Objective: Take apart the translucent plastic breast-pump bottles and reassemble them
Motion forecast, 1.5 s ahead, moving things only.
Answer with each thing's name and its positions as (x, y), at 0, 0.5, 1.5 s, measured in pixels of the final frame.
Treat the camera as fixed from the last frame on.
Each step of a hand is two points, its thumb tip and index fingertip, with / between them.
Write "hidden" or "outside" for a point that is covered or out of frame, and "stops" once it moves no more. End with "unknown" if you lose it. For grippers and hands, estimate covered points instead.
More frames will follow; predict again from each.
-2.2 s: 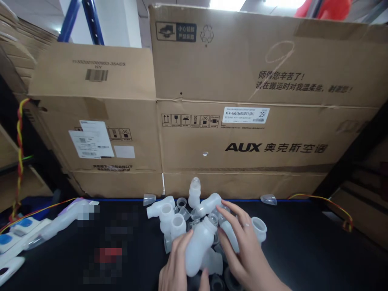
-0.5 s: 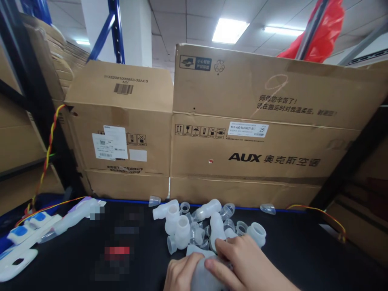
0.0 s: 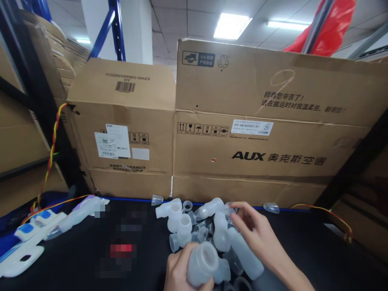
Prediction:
translucent plastic bottle: (202, 264) (204, 255) (192, 246)
left hand: (198, 272)/(203, 255) (203, 267)/(203, 248) (198, 249)/(193, 244)
right hand: (235, 210)/(234, 210) (225, 241)/(223, 214) (230, 218)/(221, 200)

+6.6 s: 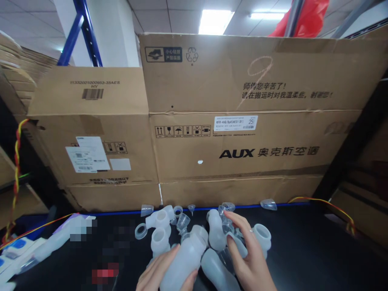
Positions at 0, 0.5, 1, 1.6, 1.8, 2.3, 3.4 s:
translucent plastic bottle: hidden (190, 266) (284, 211) (259, 210) stops
translucent plastic bottle: hidden hidden (193, 268) (198, 254) (198, 254) (198, 254) (212, 285)
translucent plastic bottle: (218, 272) (218, 272) (218, 272) (218, 272) (218, 272) (242, 285) hidden
right hand: (231, 236)/(225, 216) (209, 280)/(208, 243) (286, 208)/(309, 197) (279, 210)/(279, 201) (253, 229)/(250, 229) (222, 258)/(217, 244) (223, 236)/(223, 236)

